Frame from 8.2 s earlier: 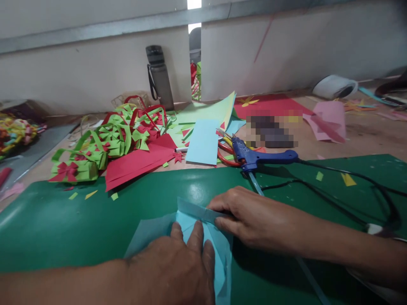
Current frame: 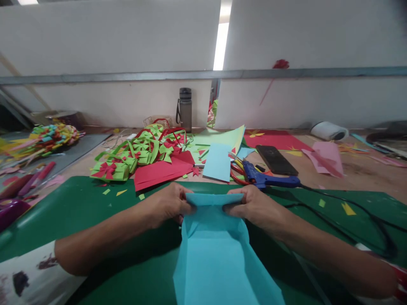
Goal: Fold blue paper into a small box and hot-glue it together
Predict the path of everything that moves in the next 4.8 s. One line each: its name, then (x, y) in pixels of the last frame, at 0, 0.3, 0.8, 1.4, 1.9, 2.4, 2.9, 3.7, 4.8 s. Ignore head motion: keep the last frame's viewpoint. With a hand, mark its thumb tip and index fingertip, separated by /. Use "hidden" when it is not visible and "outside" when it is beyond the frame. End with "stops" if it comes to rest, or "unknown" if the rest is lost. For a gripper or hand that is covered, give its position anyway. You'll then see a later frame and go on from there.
creased light blue paper sheet: (215, 258) (209, 259) (211, 258) (210, 260) (209, 262) (207, 265) (206, 263) (212, 266) (203, 275)
right hand: (226, 214)/(229, 212) (220, 213)/(223, 211) (215, 207)/(214, 206) (224, 213)/(216, 209) (238, 236)/(219, 223) (219, 220)/(220, 221) (219, 220)/(205, 220) (226, 222)/(203, 224) (214, 222)/(214, 221)

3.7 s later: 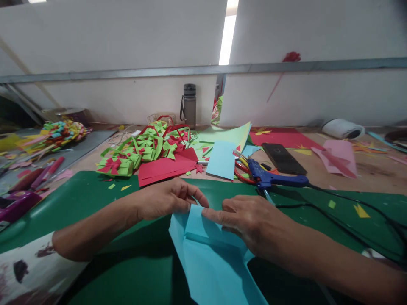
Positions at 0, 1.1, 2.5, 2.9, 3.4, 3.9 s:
creased light blue paper sheet: (214, 263) (205, 272) (208, 272) (217, 273) (210, 272) (216, 275)
left hand: (201, 213)/(210, 209) (193, 217)/(207, 221) (200, 221)/(212, 209) (198, 222)/(212, 210) (199, 224)/(213, 214) (205, 219)/(216, 211)
right hand: (229, 220)/(206, 221) (217, 219)/(216, 218) (215, 217)/(197, 219) (214, 227)/(196, 215) (214, 220)/(199, 219) (212, 213)/(214, 224)

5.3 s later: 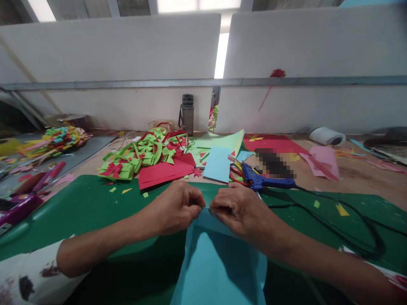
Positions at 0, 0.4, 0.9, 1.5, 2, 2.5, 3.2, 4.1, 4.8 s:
creased light blue paper sheet: (221, 263) (220, 263) (220, 262) (219, 263) (212, 257) (209, 259) (208, 243) (208, 242) (211, 244)
left hand: (197, 212)/(203, 220) (194, 214)/(203, 221) (197, 211)/(202, 215) (205, 210)/(210, 217) (196, 203)/(199, 211) (214, 209)/(232, 210) (216, 201)/(206, 212) (218, 199)/(203, 205) (222, 198)/(207, 208)
right hand: (214, 210)/(219, 221) (213, 209)/(219, 222) (214, 208)/(218, 221) (214, 208)/(216, 220) (223, 206)/(225, 219) (221, 208)/(218, 216) (238, 207)/(237, 213) (232, 202)/(228, 208) (234, 201)/(235, 214)

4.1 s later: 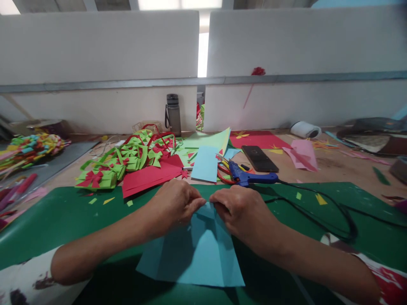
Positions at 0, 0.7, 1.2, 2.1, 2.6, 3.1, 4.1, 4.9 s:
left hand: (203, 202)/(187, 210) (206, 200)/(191, 213) (205, 203)/(202, 214) (202, 204)/(198, 213) (202, 206)/(201, 211) (192, 207)/(190, 213) (201, 204)/(203, 212) (192, 210)/(198, 215)
right hand: (218, 203)/(214, 209) (219, 202)/(220, 215) (220, 202)/(220, 213) (221, 204)/(218, 211) (218, 207)/(218, 215) (223, 207)/(225, 217) (225, 206)/(227, 216) (217, 204)/(217, 213)

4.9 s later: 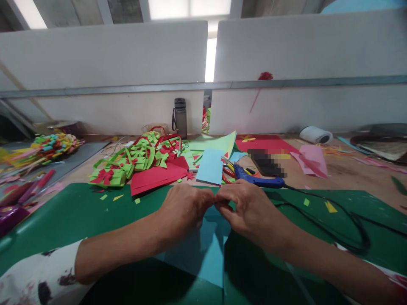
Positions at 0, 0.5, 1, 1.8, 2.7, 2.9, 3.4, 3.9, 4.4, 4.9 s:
creased light blue paper sheet: (200, 247) (203, 244) (204, 244) (206, 239) (209, 242) (207, 241) (211, 241) (210, 246) (211, 250) (208, 253)
left hand: (197, 210)/(203, 215) (201, 199)/(200, 210) (201, 199)/(200, 209) (203, 201)/(204, 207) (208, 200)/(202, 209) (203, 200)/(201, 209) (201, 199)/(203, 208) (198, 205)/(197, 216) (203, 205)/(209, 215) (195, 206)/(202, 217)
right hand: (221, 205)/(222, 214) (229, 204)/(231, 214) (230, 202)/(226, 215) (230, 198)/(229, 208) (232, 200)/(230, 209) (231, 201)/(229, 210) (231, 194)/(232, 207) (215, 199)/(218, 209) (216, 206)/(219, 214) (213, 206)/(218, 215)

